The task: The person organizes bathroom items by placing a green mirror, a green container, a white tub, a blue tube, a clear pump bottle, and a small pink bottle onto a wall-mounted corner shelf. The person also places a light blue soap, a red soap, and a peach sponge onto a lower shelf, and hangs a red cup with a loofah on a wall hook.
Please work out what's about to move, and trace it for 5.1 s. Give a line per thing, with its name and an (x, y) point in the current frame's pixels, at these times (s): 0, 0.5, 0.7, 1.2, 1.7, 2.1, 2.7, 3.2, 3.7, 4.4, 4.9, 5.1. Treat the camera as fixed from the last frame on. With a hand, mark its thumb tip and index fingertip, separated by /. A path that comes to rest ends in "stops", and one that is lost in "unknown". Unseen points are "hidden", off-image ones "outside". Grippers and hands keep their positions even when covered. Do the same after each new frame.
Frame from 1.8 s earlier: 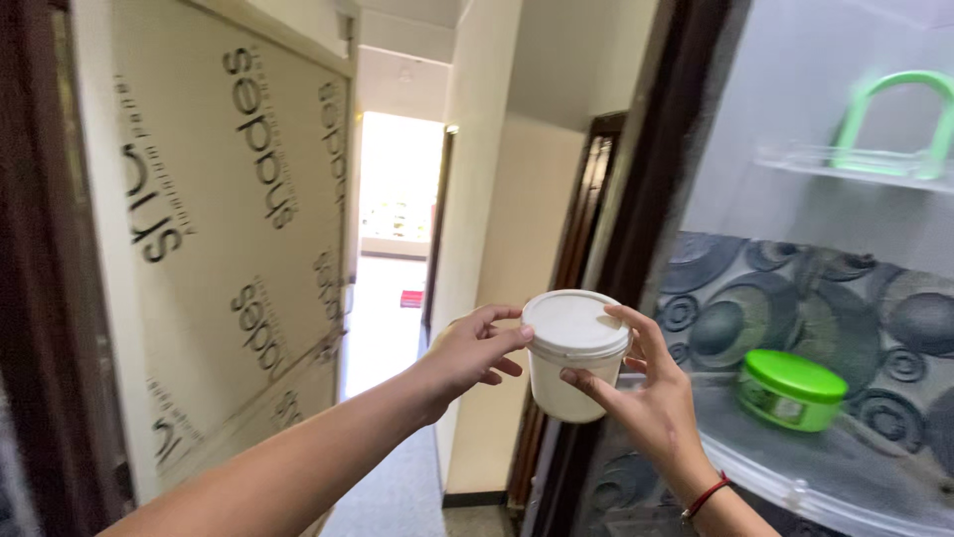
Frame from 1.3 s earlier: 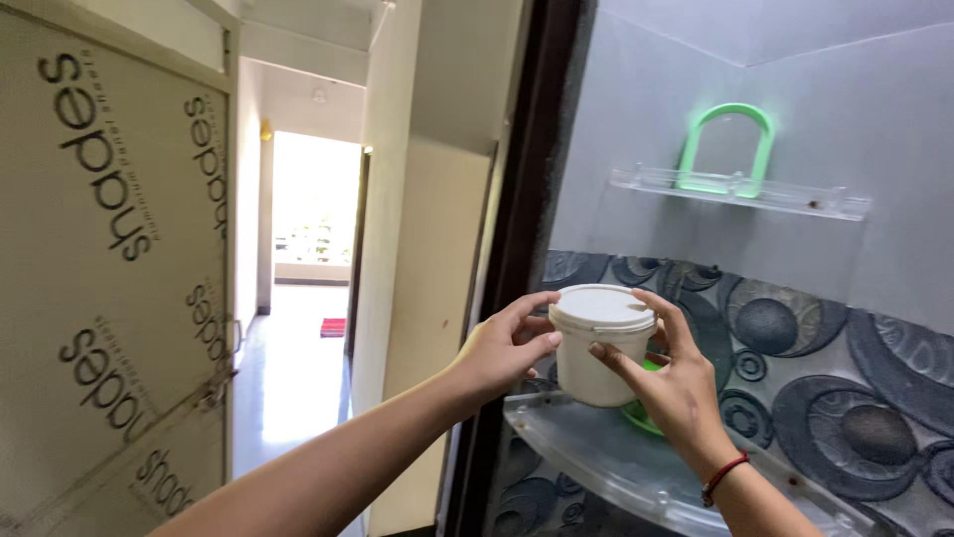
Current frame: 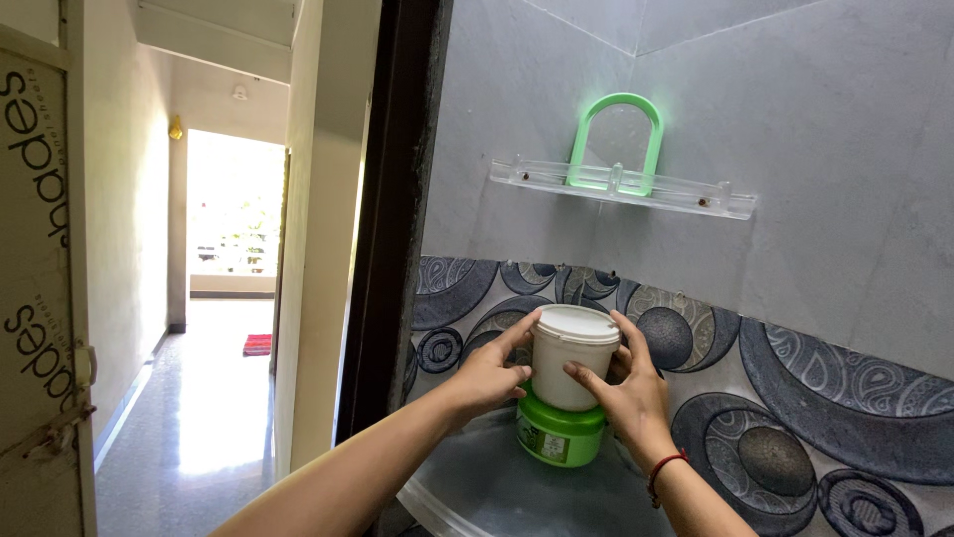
left hand: (527, 372)/(536, 307) (515, 370)/(524, 308) (501, 363)/(507, 310) (406, 374)/(430, 341) (209, 454)/(248, 424) outside/(7, 528) outside outside outside outside outside outside
right hand: (565, 370)/(615, 316) (568, 381)/(630, 314) (562, 375)/(637, 315) (474, 376)/(544, 324) (250, 436)/(308, 392) outside/(109, 494) outside outside outside outside outside outside

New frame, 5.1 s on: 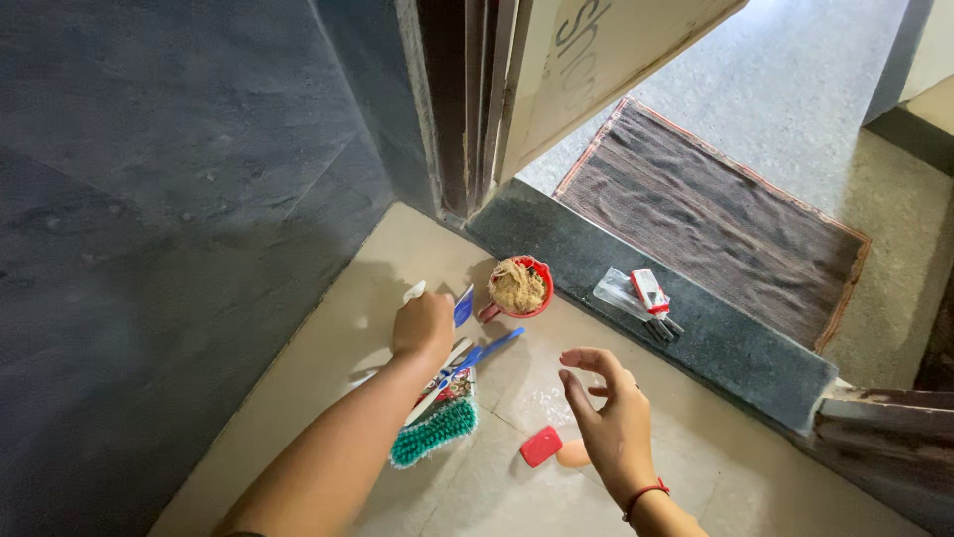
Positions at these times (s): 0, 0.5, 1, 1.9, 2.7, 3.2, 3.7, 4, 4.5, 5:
blue face wash tube: (462, 309) (466, 326) (504, 316) outside hidden hidden hidden hidden hidden hidden
left hand: (444, 314)/(442, 318) (445, 320)/(439, 320) (476, 310)/(478, 307) unknown
right hand: (565, 373)/(569, 358) (578, 369)/(584, 349) (610, 365)/(623, 309) unknown

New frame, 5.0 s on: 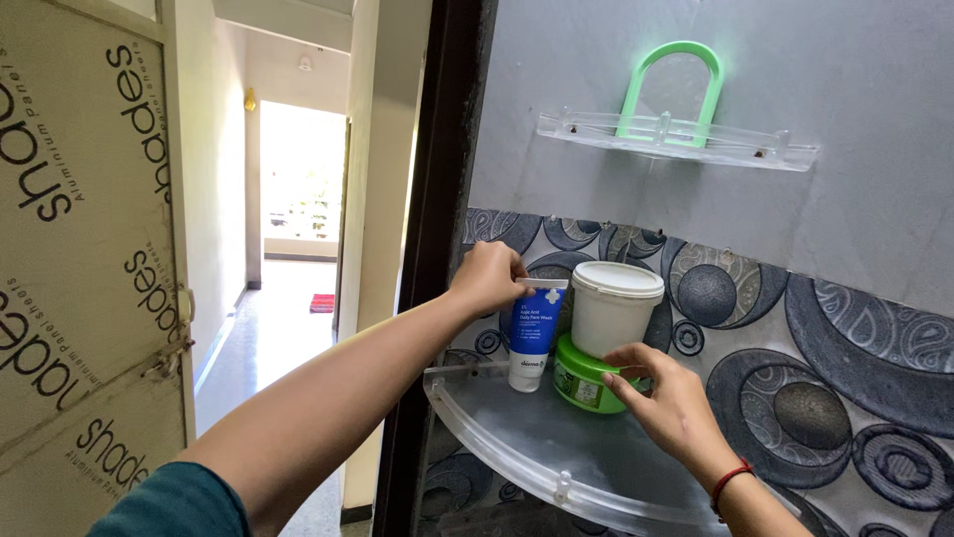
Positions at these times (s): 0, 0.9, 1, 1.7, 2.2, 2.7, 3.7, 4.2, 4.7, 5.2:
blue face wash tube: (534, 331) (529, 311) stops
left hand: (529, 292)/(521, 283) (386, 306)/(383, 294) (339, 320)/(339, 310) outside outside outside outside outside outside outside
right hand: (605, 376)/(610, 359) (464, 358)/(469, 333) (418, 365)/(424, 342) outside/(142, 531) outside outside outside outside outside outside

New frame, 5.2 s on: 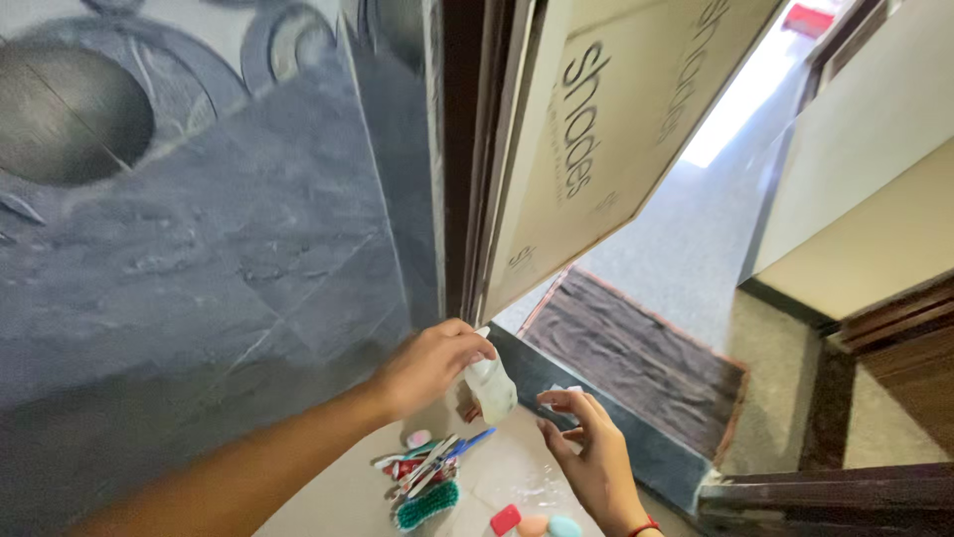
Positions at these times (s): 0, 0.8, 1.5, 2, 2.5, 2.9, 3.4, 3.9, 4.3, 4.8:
clear pump bottle: (489, 385) (834, 382) hidden hidden hidden hidden hidden hidden hidden hidden
left hand: (479, 360)/(489, 356) (800, 254)/(871, 268) unknown
right hand: (542, 425)/(543, 397) (692, 407)/(743, 296) unknown

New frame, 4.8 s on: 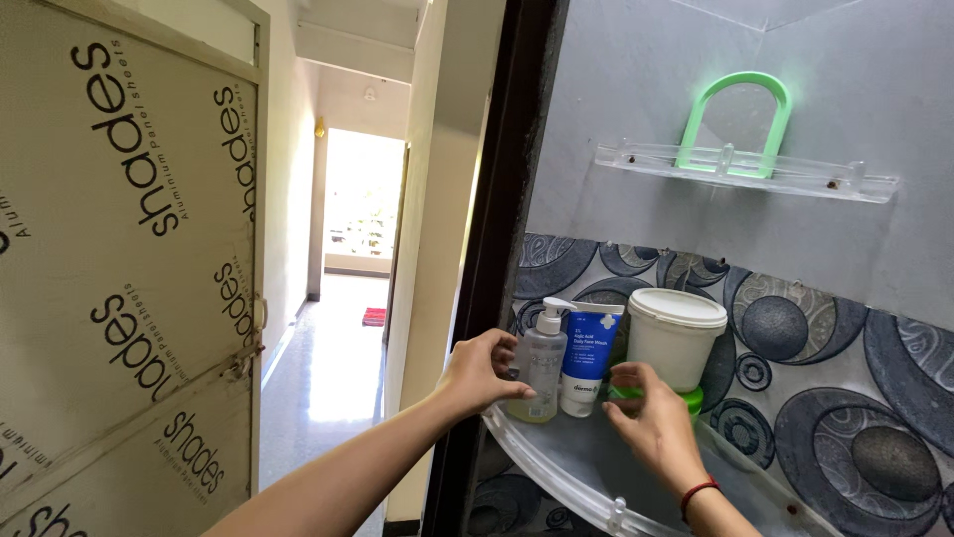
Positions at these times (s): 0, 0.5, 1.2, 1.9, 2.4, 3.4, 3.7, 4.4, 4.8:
left hand: (531, 396)/(512, 344) (460, 370)/(450, 343) (162, 442)/(171, 426) outside outside outside outside outside outside
right hand: (606, 403)/(618, 370) (561, 400)/(570, 368) (268, 468)/(285, 428) outside outside outside outside outside outside

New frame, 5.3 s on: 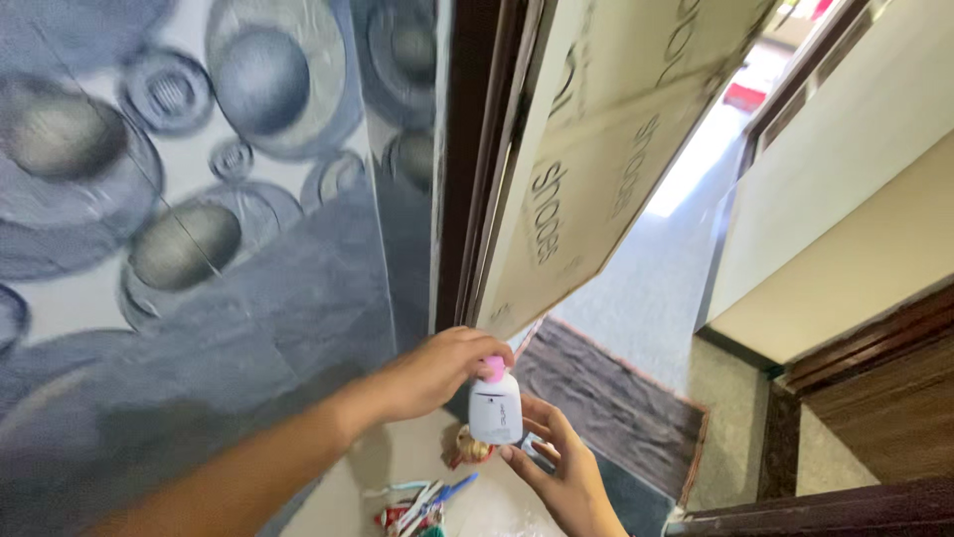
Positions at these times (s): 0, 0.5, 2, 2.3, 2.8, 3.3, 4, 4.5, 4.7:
small white bottle with pink cap: (495, 404) (566, 348) hidden hidden hidden hidden hidden hidden hidden
left hand: (491, 373)/(506, 363) (598, 299)/(621, 289) unknown
right hand: (504, 453)/(519, 406) (568, 394)/(574, 358) unknown

